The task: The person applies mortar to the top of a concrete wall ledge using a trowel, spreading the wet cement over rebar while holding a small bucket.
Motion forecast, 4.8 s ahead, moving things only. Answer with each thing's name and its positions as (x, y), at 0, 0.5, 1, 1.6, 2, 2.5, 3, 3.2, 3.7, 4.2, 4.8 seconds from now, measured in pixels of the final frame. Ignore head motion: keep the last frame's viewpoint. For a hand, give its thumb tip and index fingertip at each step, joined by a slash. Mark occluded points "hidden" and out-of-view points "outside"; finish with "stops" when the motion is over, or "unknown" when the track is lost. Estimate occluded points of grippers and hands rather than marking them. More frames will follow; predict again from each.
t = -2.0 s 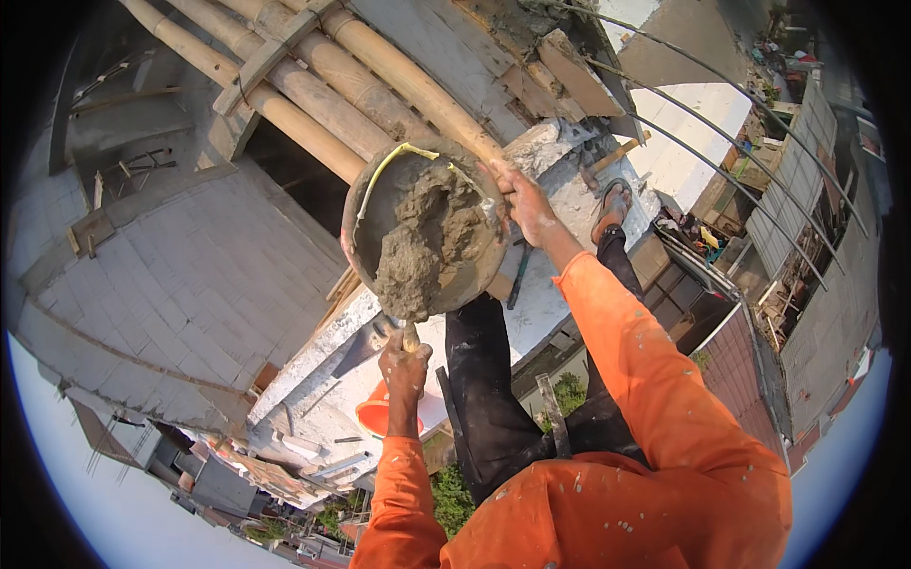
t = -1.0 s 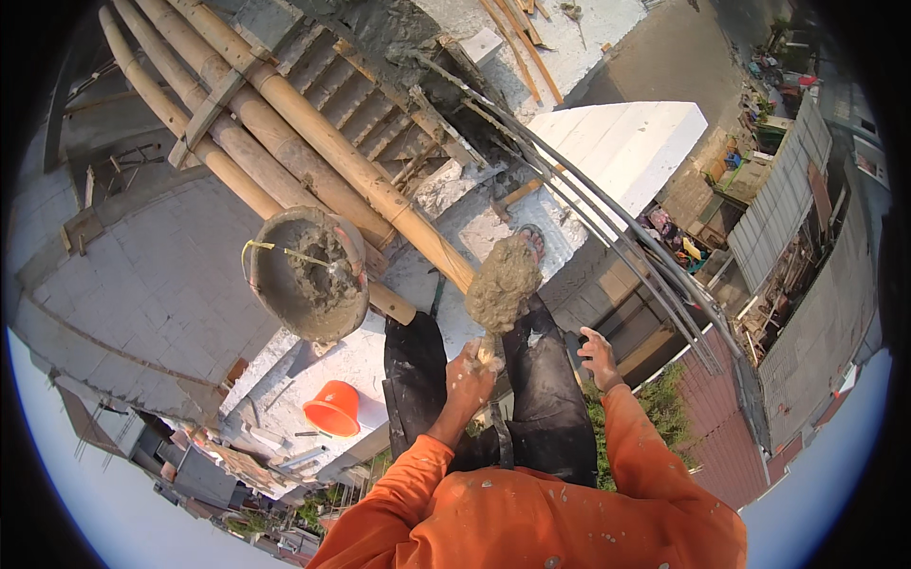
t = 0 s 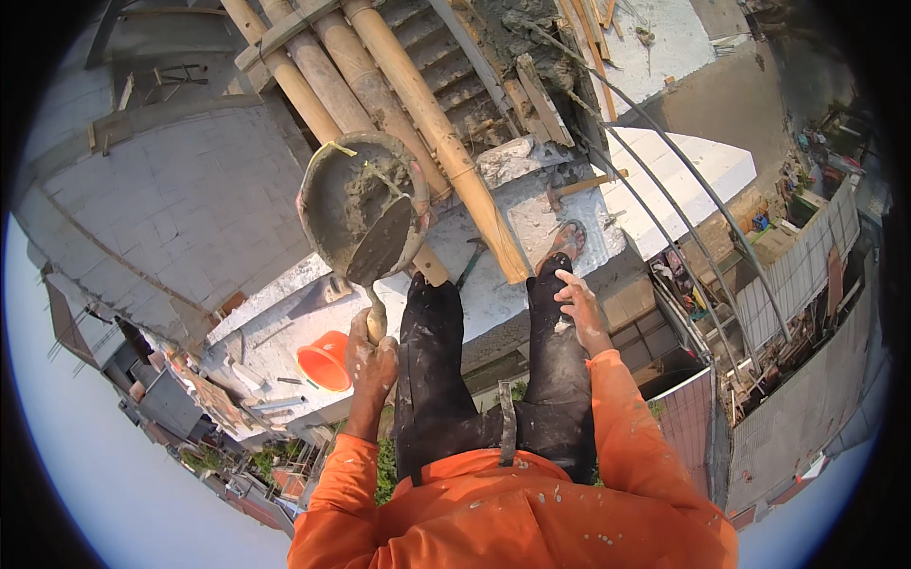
metal trowel with wooden handle: (376, 267) (359, 247) (381, 246) (384, 252) (358, 260) (432, 302) (561, 276) (573, 268) (577, 143) (529, 228) (335, 267)
left hand: (387, 337)/(370, 308) (338, 262)/(333, 265) (381, 255)/(381, 257) (381, 268)/(385, 269) (359, 293)/(363, 297) (425, 353)/(426, 350) (546, 334)/(546, 326) (563, 327)/(563, 318) (601, 199)/(597, 191) (528, 296)/(514, 271) (335, 327)/(323, 308)
right hand: (572, 277)/(557, 272) (434, 188)/(431, 185) (439, 188)/(438, 186) (444, 190)/(442, 187) (449, 198)/(441, 193) (528, 293)/(525, 286) (566, 322)/(568, 312) (577, 315)/(576, 304) (569, 316)/(568, 306) (559, 320)/(561, 312) (498, 255)/(494, 245)

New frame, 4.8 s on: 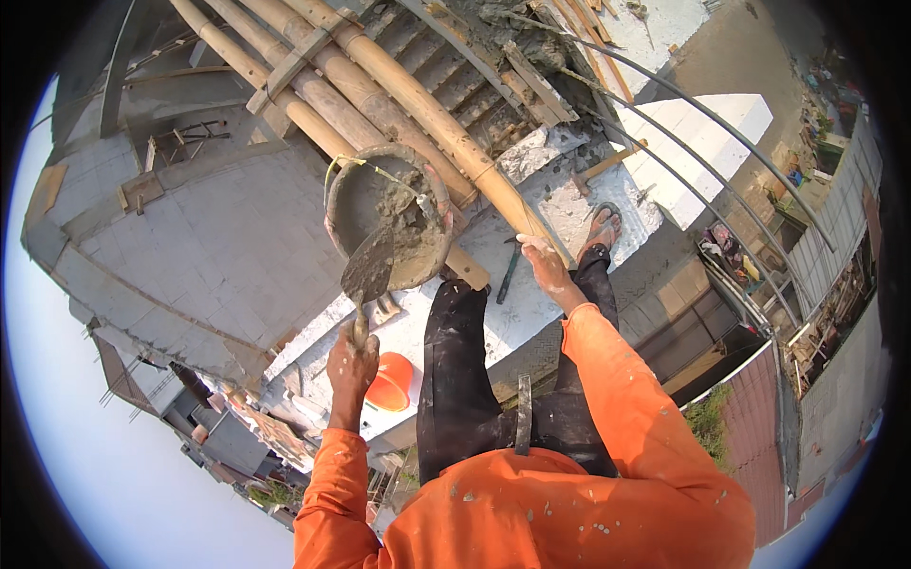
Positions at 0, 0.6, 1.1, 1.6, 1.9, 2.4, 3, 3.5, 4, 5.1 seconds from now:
metal trowel with wooden handle: (366, 282) (397, 250) (406, 252) (403, 291) (452, 296) (582, 236) (553, 111) (492, 126) (556, 50) (563, 62)
left hand: (373, 340)/(359, 323) (399, 266)/(396, 264) (407, 284)/(408, 279) (414, 347)/(410, 342) (458, 358)/(452, 349) (583, 307)/(578, 296) (580, 161)/(572, 125) (506, 216)/(486, 171) (528, 76)/(526, 71) (531, 76)/(524, 72)
right hand: (526, 246)/(522, 238) (461, 194)/(456, 196) (464, 195)/(459, 200) (469, 202)/(461, 206) (513, 220)/(503, 223) (602, 323)/(602, 311) (601, 313)/(605, 303) (595, 313)/(598, 305) (586, 317)/(592, 311) (589, 309)/(595, 306)

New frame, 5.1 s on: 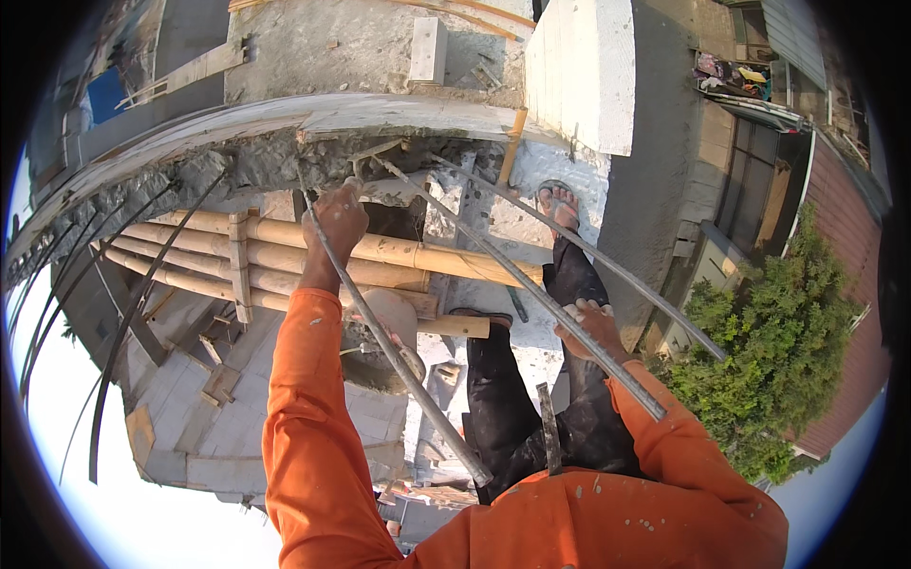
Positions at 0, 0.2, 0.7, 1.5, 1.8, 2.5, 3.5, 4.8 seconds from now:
metal trowel with wooden handle: (364, 156) (313, 205) (352, 181) (351, 182) (323, 193) (262, 212) (380, 152) (392, 144)
left hand: (348, 204)/(345, 200) (321, 238)/(318, 239) (346, 206)/(352, 199) (335, 212)/(337, 206) (312, 233)/(312, 228) (285, 232)/(287, 230) (366, 185)/(369, 185) (358, 176)/(364, 170)

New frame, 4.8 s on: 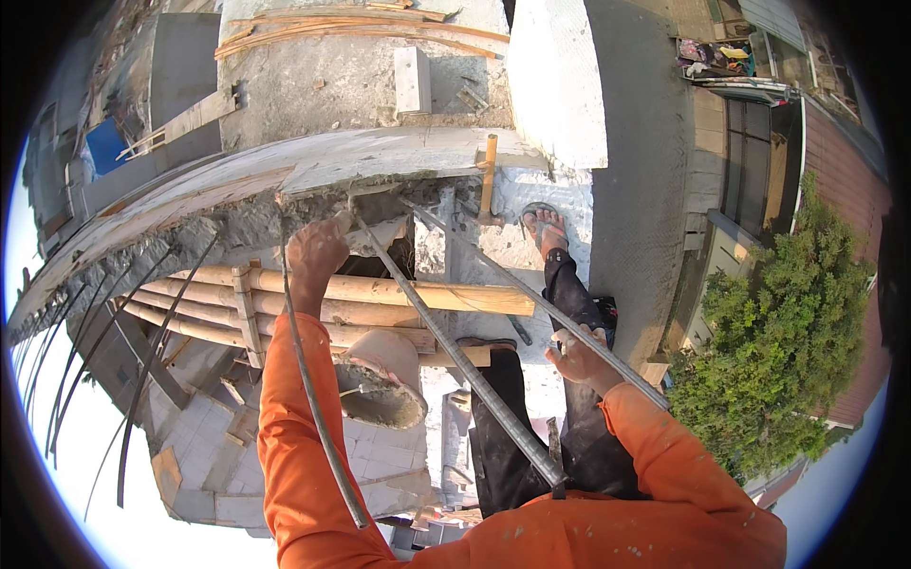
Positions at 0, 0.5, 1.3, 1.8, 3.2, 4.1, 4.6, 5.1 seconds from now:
metal trowel with wooden handle: (357, 199) (322, 234) (311, 244) (322, 227) (331, 220) (321, 249) (358, 235) (306, 266)
left hand: (330, 235)/(336, 228) (313, 286)/(314, 268) (311, 289)/(310, 277) (322, 271)/(322, 262) (320, 271)/(321, 256) (314, 277)/(318, 272) (362, 257)/(360, 250) (322, 320)/(312, 305)

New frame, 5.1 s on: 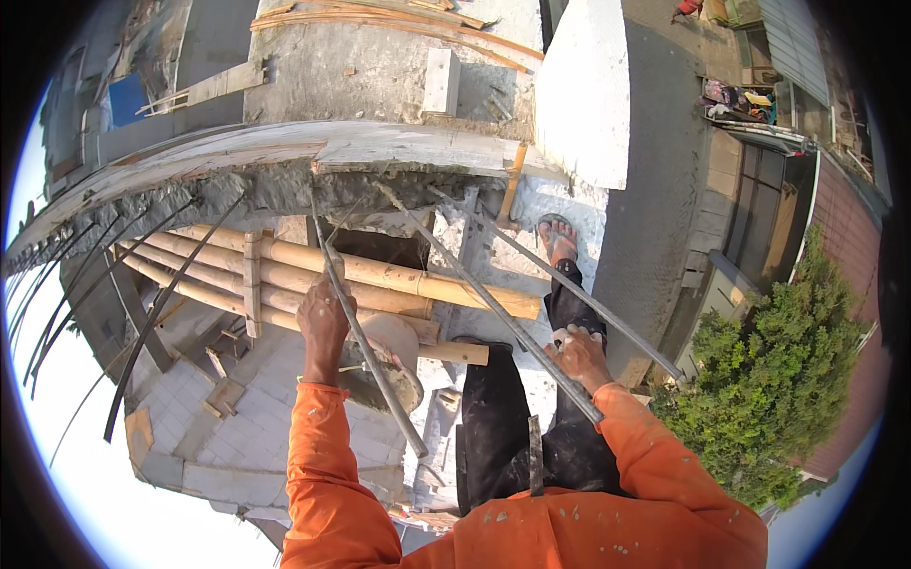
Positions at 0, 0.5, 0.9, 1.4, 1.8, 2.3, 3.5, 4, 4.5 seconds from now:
metal trowel with wooden handle: (337, 232) (393, 181) (383, 191) (379, 174) (370, 193) (376, 302) (302, 242) (317, 240) (310, 214)
left hand: (345, 286)/(336, 271) (365, 214)/(375, 203) (350, 234)/(362, 209) (352, 234)/(357, 203) (348, 248)/(351, 224) (398, 360)/(376, 342) (316, 278)/(328, 279) (320, 276)/(323, 282) (302, 251)/(297, 249)

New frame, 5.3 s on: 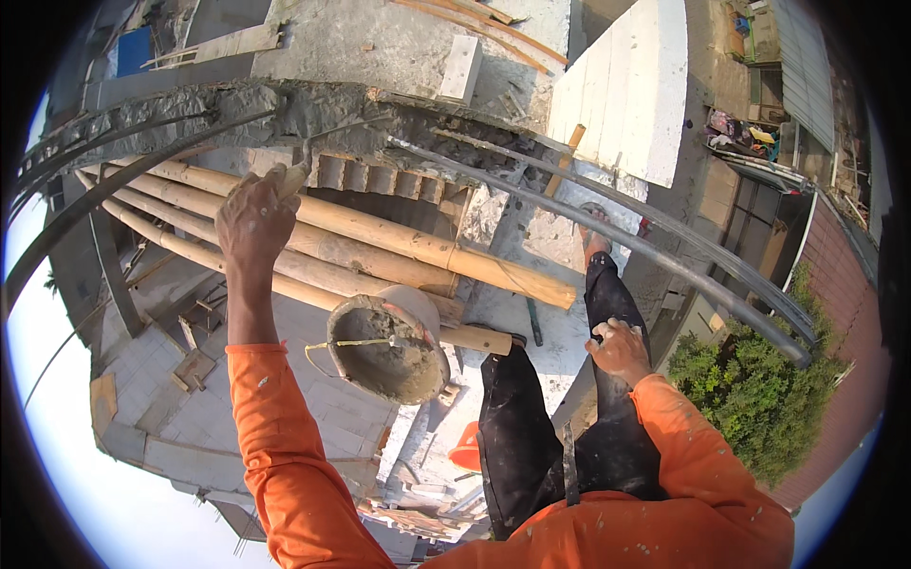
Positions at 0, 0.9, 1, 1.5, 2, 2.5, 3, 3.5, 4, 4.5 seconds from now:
metal trowel with wooden handle: (322, 137) (368, 106) (362, 119) (271, 223) (275, 100) (303, 123) (334, 186) (261, 168) (271, 173) (182, 309)
left hand: (290, 194)/(279, 173) (354, 132)/(359, 130) (348, 142)/(352, 138) (290, 278)/(291, 276) (297, 122)/(320, 115) (322, 164)/(335, 165) (326, 246)/(319, 237) (265, 224)/(257, 220) (275, 228)/(276, 231) (253, 335)/(244, 332)

